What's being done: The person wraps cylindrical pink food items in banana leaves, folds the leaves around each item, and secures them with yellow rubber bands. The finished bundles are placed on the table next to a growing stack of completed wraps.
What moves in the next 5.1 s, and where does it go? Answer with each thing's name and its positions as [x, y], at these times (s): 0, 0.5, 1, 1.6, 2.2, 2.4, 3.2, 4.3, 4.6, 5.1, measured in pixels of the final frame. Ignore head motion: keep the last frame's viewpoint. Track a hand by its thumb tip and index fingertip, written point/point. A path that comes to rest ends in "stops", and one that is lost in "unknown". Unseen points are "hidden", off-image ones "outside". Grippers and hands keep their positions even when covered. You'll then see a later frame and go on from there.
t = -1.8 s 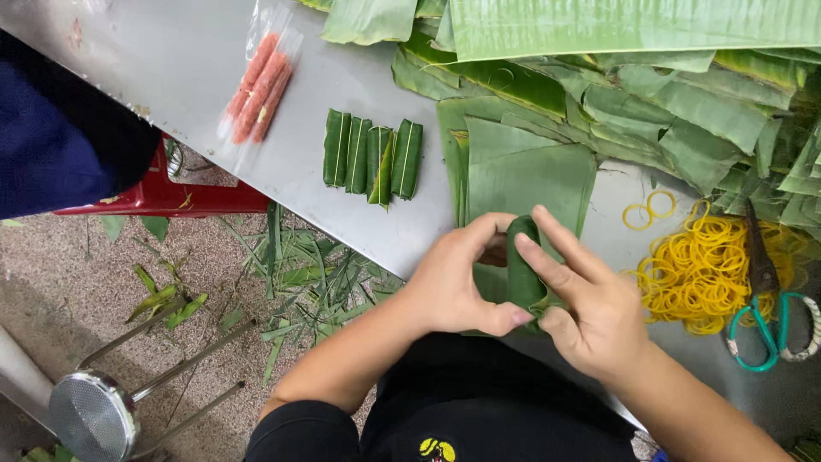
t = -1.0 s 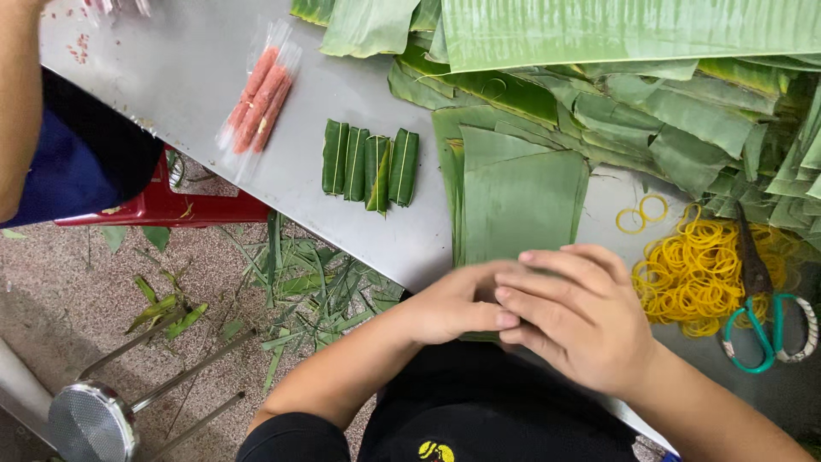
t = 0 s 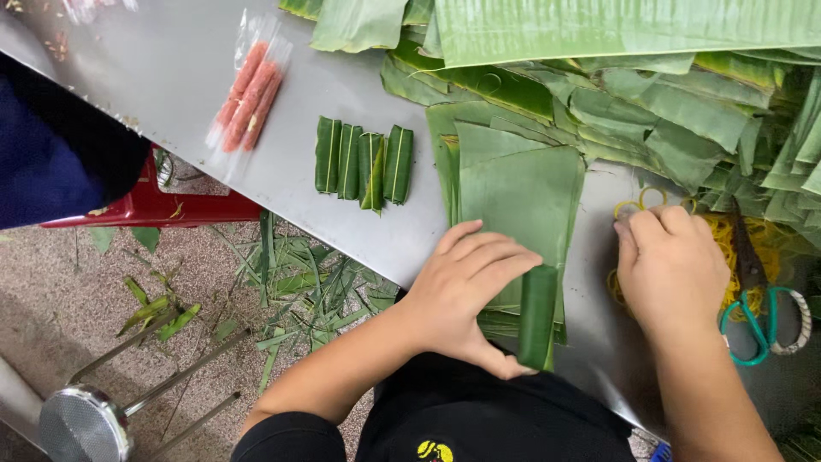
banana leaf bundle: [538, 317] [497, 312] [510, 270] [508, 293] [523, 275] [503, 297] [352, 164] stops
yellow rubber band: [627, 213] [540, 245] [501, 270] [542, 251] [545, 292] [524, 300] [355, 158] stops
large pale ribbed banana leaf: [626, 28] [626, 28] [626, 28] [626, 28] [626, 28] [626, 28] [614, 65] [666, 41] [597, 40] [597, 40]
banana leaf strip: hidden hidden hidden hidden hidden hidden hidden [232, 106] [561, 185] [495, 309]
left hand: [519, 366]/[526, 262] [487, 382]/[519, 258] [498, 332]/[497, 222] [525, 321]/[502, 264] [516, 323]/[529, 219] [486, 355]/[525, 245] [403, 153]/[425, 121] [339, 179]/[316, 150] [502, 250]/[513, 242] [523, 270]/[529, 260]
right hand: [616, 223]/[632, 225] [548, 276]/[536, 280] [517, 334]/[531, 335] [581, 269]/[531, 235] [540, 288]/[519, 243] [541, 254]/[521, 271] [530, 155]/[517, 174] [614, 60]/[600, 79] [593, 132]/[582, 118] [523, 285]/[533, 245]

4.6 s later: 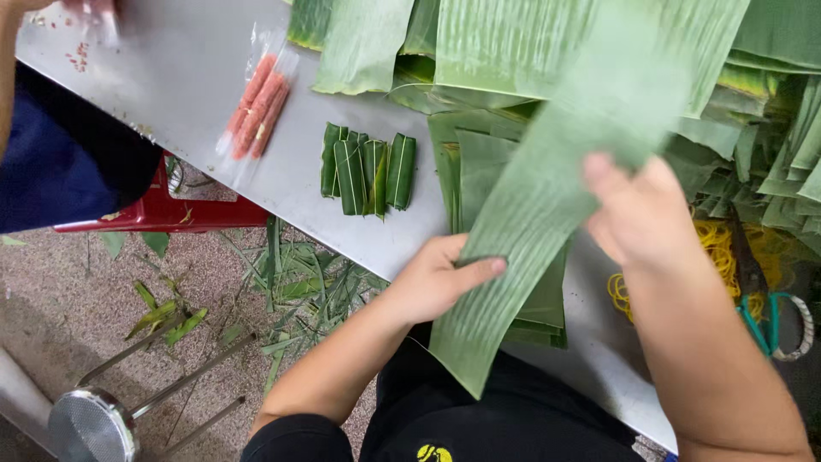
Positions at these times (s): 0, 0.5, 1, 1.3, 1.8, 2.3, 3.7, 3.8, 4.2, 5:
banana leaf strip: [554, 193] [490, 317] [525, 232] [514, 223] [509, 219] [519, 222] [513, 201] [513, 199] [511, 193] [508, 253]
pink food stick in plastic: hidden hidden hidden [257, 91] [419, 196] [511, 272] hidden hidden [481, 203] hidden
rectangular banana leaf sheet: [545, 282] [545, 282] [545, 282] [545, 282] [545, 282] [545, 282] [545, 282] [545, 282] [522, 274] [504, 266]
left hand: [497, 257]/[509, 249] [517, 277]/[525, 267] [420, 200]/[412, 176] [255, 87]/[232, 74] [429, 217]/[423, 182] [474, 266]/[473, 262] [492, 252]/[495, 240] [497, 234]/[496, 218] [484, 317]/[493, 293] [490, 258]/[495, 234]
right hand: [584, 141]/[574, 127] [516, 293]/[526, 253] [555, 300]/[554, 281] [506, 298]/[478, 275] [504, 288]/[496, 246] [551, 280]/[551, 293] [526, 250]/[523, 224] [524, 237]/[523, 213] [532, 227]/[520, 199] [527, 283]/[521, 259]

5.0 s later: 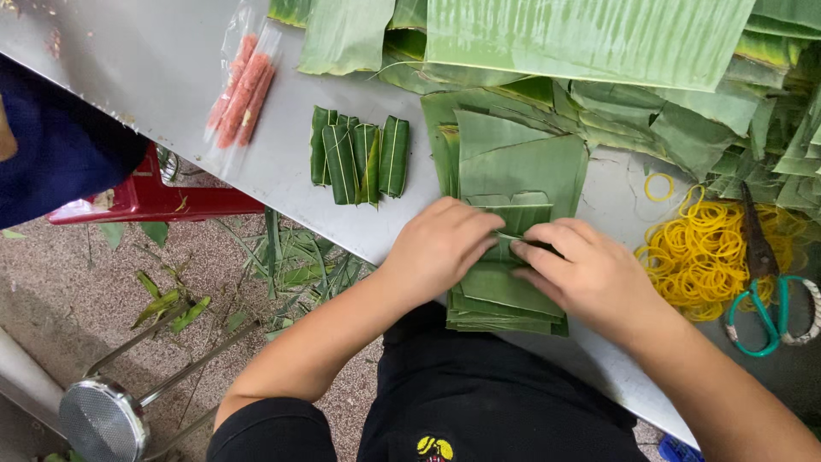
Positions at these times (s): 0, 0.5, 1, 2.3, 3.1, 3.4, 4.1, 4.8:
yellow rubber band: [659, 187] [659, 187] [659, 187] [659, 187] [659, 187] [659, 187] [659, 187] [545, 245]
banana leaf strip: [508, 241] [506, 218] [506, 185] [504, 267] [520, 302] [528, 304] [543, 309] [519, 293]
rectangular banana leaf sheet: [504, 254] [505, 228] [507, 190] hidden hidden hidden hidden hidden
left hand: [489, 246]/[494, 222] [498, 229]/[491, 210] [498, 201]/[495, 171] [511, 303]/[514, 201] [507, 322]/[537, 265] [513, 293]/[541, 304] [515, 348]/[541, 249] [514, 358]/[530, 227]
right hand: [528, 271]/[521, 247] [523, 244]/[520, 220] [523, 211]/[517, 178] [512, 324]/[511, 242] [509, 308]/[502, 284] [501, 304]/[510, 271] [553, 268]/[536, 255] [557, 267]/[559, 260]

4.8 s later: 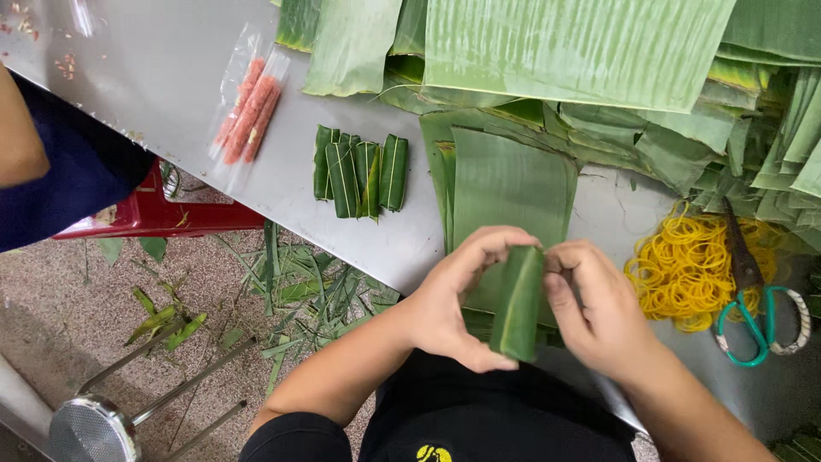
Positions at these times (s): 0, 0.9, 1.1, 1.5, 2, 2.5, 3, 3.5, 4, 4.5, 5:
yellow rubber band: [541, 257] [491, 254] [510, 272] [524, 280] [520, 297] hidden hidden hidden [389, 158] stops
large pale ribbed banana leaf: [573, 50] [573, 50] [573, 50] [573, 50] [573, 50] [579, 47] [608, 87] [581, 106] [646, 50] [575, 29] [575, 29]
banana leaf strip: [518, 303] [494, 258] [464, 231] [503, 270] [490, 305] [389, 161] stops
banana leaf strip: hidden hidden hidden hidden hidden hidden hidden [414, 108] [151, 159] [585, 165] [485, 335]
left hand: [513, 368]/[527, 239] [488, 283]/[515, 209] [497, 267]/[439, 173] [511, 321]/[489, 218] [468, 353]/[511, 252] [366, 229]/[353, 151] [454, 132]/[447, 95] [435, 159]/[449, 149] [251, 195]/[240, 172] [483, 226]/[507, 232] [524, 299]/[533, 289]
right hand: [553, 278]/[556, 271] [501, 332]/[502, 304] [588, 343]/[537, 320] [527, 298]/[497, 265] [522, 267]/[502, 268] [607, 91]/[587, 119] [644, 172]/[632, 183] [608, 175]/[604, 166] [634, 81]/[636, 87] [561, 188]/[563, 163] [511, 277]/[524, 256]

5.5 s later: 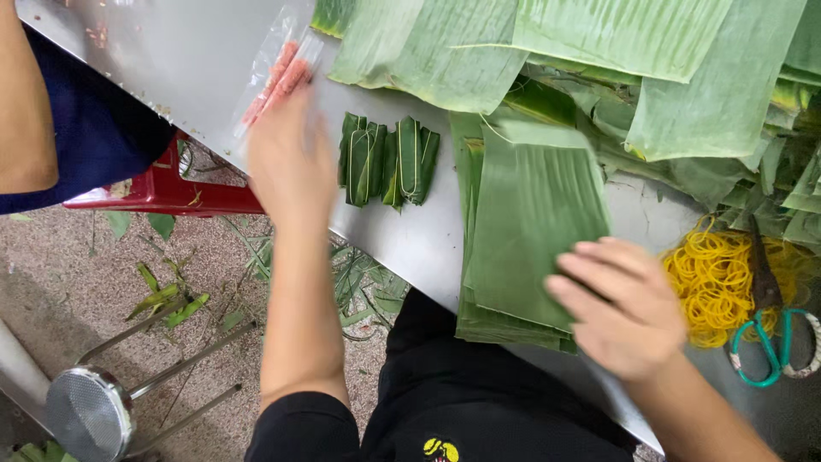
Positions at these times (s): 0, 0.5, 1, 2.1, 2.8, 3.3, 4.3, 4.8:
banana leaf strip: [541, 225] [527, 223] [525, 219] [529, 217] [533, 210] [534, 195] [530, 242] [530, 242]
pink food stick in plastic: [275, 77] [274, 68] [464, 234] [538, 261] hidden hidden hidden hidden
rectangular banana leaf sheet: [585, 205] [585, 205] [585, 205] [585, 205] [585, 205] [585, 205] [539, 289] [531, 259]
left hand: [320, 117]/[306, 90] [274, 70]/[263, 66] [474, 244]/[483, 215] [505, 269]/[494, 265] [515, 255]/[531, 234] [520, 248]/[527, 224] [520, 277]/[534, 264] [519, 282]/[514, 264]
right hand: [560, 299]/[554, 270] [527, 300]/[499, 272] [531, 285]/[523, 245] [553, 266]/[578, 275] [546, 274]/[546, 250] [551, 250]/[548, 228] [551, 301]/[549, 258] [534, 278]/[538, 245]

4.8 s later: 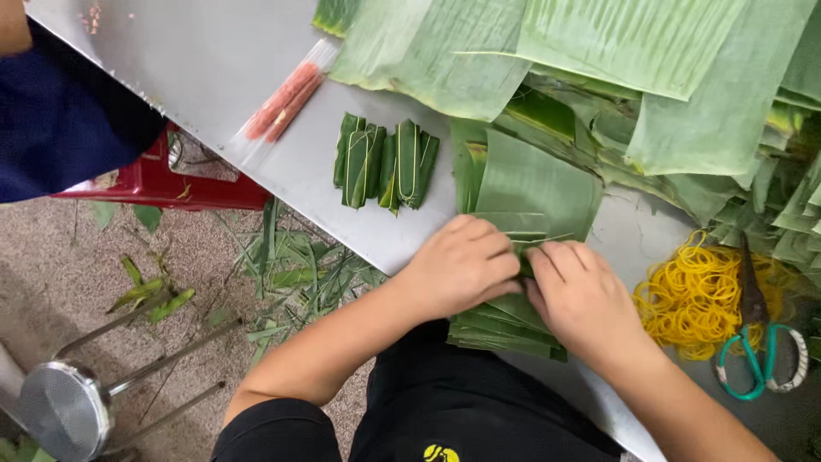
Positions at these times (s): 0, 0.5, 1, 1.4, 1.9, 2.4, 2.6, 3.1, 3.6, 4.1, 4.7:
banana leaf strip: [521, 250] [519, 231] [512, 208] [523, 227] [510, 247] [537, 280] [540, 295] [539, 321] [523, 333] [547, 316] [555, 340]
rectangular banana leaf sheet: [522, 267] [516, 243] [511, 214] hidden hidden hidden hidden hidden hidden hidden hidden
left hand: [510, 289]/[505, 272] [509, 241]/[511, 222] [502, 231]/[502, 187] [517, 245]/[511, 205] [524, 266]/[523, 239] [537, 310]/[544, 220] [510, 353]/[536, 229] [528, 323]/[555, 283] [516, 304]/[573, 330] [520, 371]/[552, 273] [531, 382]/[560, 293]
right hand: [525, 285]/[529, 253] [530, 265]/[524, 242] [529, 236]/[526, 204] [548, 245]/[556, 188] [516, 307]/[520, 259] [525, 335]/[534, 268] [543, 343]/[546, 272] [528, 328]/[528, 294] [532, 336]/[546, 314] [580, 294]/[574, 255] [575, 304]/[555, 290]

